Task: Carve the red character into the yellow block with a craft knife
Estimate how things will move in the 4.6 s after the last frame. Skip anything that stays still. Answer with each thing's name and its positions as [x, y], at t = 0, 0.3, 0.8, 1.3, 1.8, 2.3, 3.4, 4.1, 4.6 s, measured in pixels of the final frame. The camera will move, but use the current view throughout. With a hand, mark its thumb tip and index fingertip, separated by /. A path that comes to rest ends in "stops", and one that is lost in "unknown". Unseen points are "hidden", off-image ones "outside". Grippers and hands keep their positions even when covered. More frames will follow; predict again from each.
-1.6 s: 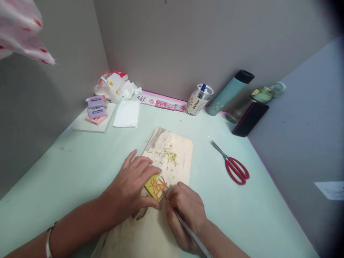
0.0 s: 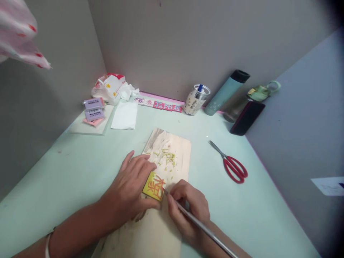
silver craft knife: [199, 224] [201, 212] [192, 205] [191, 204] [190, 202] [190, 203] [190, 204] [185, 218] [179, 234]
left hand: [156, 199]/[156, 173] [149, 190]/[156, 175] [157, 191]/[156, 170] [157, 189]/[156, 170] [156, 188]/[157, 170] [157, 188]/[157, 170] [157, 186]/[159, 170] [154, 187]/[159, 170] [153, 189]/[159, 173]
right hand: [172, 195]/[175, 208] [174, 189]/[181, 201] [168, 187]/[175, 197] [167, 185]/[174, 194] [167, 185]/[173, 193] [168, 184]/[174, 193] [167, 186]/[172, 194] [166, 193]/[167, 205] [164, 202]/[162, 213]

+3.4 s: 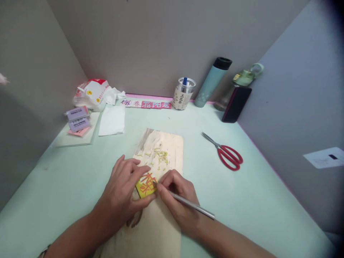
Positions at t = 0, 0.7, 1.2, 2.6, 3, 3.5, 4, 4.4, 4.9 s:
yellow block with red character: [146, 186] [145, 186] [145, 187] [149, 185] [150, 186] [149, 185] [150, 195] [148, 192] [149, 187]
silver craft knife: [184, 201] [179, 216] [174, 233] [180, 194] [178, 201] [176, 206] [175, 204] [178, 197] [174, 192]
left hand: [151, 187]/[151, 171] [149, 189]/[151, 171] [147, 192]/[151, 174] [152, 188]/[152, 185] [149, 182]/[150, 189] [149, 190]/[147, 201] [147, 189]/[149, 199] [135, 177]/[138, 183] [133, 174]/[138, 170]
right hand: [160, 186]/[166, 194] [159, 194]/[160, 205] [156, 203]/[157, 215] [157, 187]/[170, 187] [157, 189]/[168, 193] [159, 193]/[166, 202] [157, 193]/[166, 199] [156, 190]/[168, 190] [163, 182]/[165, 183]

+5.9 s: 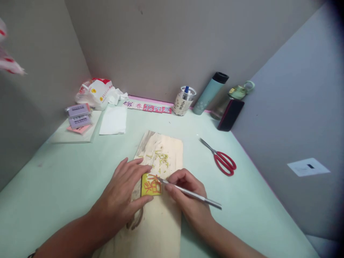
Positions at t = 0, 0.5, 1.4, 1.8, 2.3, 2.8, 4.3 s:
silver craft knife: [190, 193] [191, 208] [189, 215] [189, 217] [185, 218] [187, 217] [174, 220]
right hand: [166, 184]/[170, 188] [169, 189]/[173, 200] [168, 193]/[170, 202] [170, 193]/[170, 201] [166, 196]/[165, 204] [168, 194]/[167, 201] [166, 200]/[162, 214]

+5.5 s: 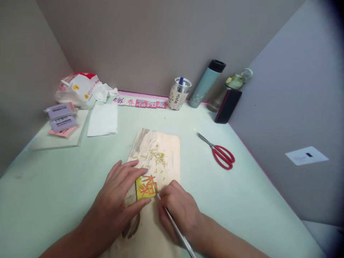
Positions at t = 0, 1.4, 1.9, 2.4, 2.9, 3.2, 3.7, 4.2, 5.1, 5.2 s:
yellow block with red character: [146, 187] [147, 188] [147, 188] [133, 180] [113, 169] [98, 161] [83, 156] [138, 210] stops
silver craft knife: [175, 226] [192, 198] [193, 190] [207, 178] [162, 203] [160, 164] [150, 152] [178, 153] [197, 176] [199, 182]
left hand: [147, 194]/[147, 173] [148, 196]/[147, 174] [147, 196]/[146, 173] [131, 195]/[148, 178] unknown
right hand: [163, 204]/[160, 219] [167, 195]/[177, 198] [171, 190]/[179, 190] [181, 170]/[185, 172] [142, 219]/[150, 183] [147, 156]/[148, 162] [137, 156]/[135, 144] [165, 148]/[164, 138] [188, 164]/[169, 162] [187, 169]/[169, 173]

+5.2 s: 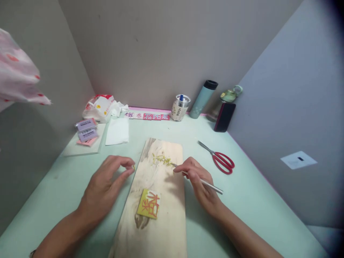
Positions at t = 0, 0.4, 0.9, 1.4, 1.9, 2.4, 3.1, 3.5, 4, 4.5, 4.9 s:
yellow block with red character: [149, 204] [149, 194] [149, 188] stops
silver craft knife: [197, 178] [188, 186] [184, 189] [186, 188] [184, 193] [184, 193] [184, 196] [184, 200] [184, 196] stops
left hand: [132, 171]/[134, 166] [145, 202]/[153, 174] [150, 195]/[152, 178] [150, 194]/[152, 179] stops
right hand: [187, 168]/[174, 173] [171, 182]/[175, 184] [166, 187]/[167, 188] [167, 187]/[170, 191] [164, 190]/[168, 195] [165, 189]/[169, 195] [166, 191]/[168, 197] [166, 194]/[168, 199] [168, 190]/[171, 196] stops

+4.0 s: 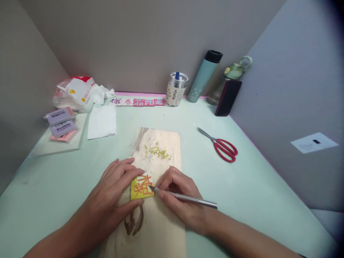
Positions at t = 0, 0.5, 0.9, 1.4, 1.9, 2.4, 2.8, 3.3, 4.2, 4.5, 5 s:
silver craft knife: [183, 196] [183, 195] [182, 195] [184, 194] [183, 195] [183, 194] [183, 196] [184, 195] [183, 213] [182, 214] [184, 208]
right hand: [162, 191]/[166, 198] [162, 191]/[168, 197] [161, 191]/[166, 196] [163, 190]/[169, 196] [162, 191]/[168, 197] [163, 191]/[169, 197] [161, 192]/[166, 197] [163, 193]/[169, 198] [162, 203]/[162, 214] [164, 202]/[164, 214] [163, 198]/[166, 207]

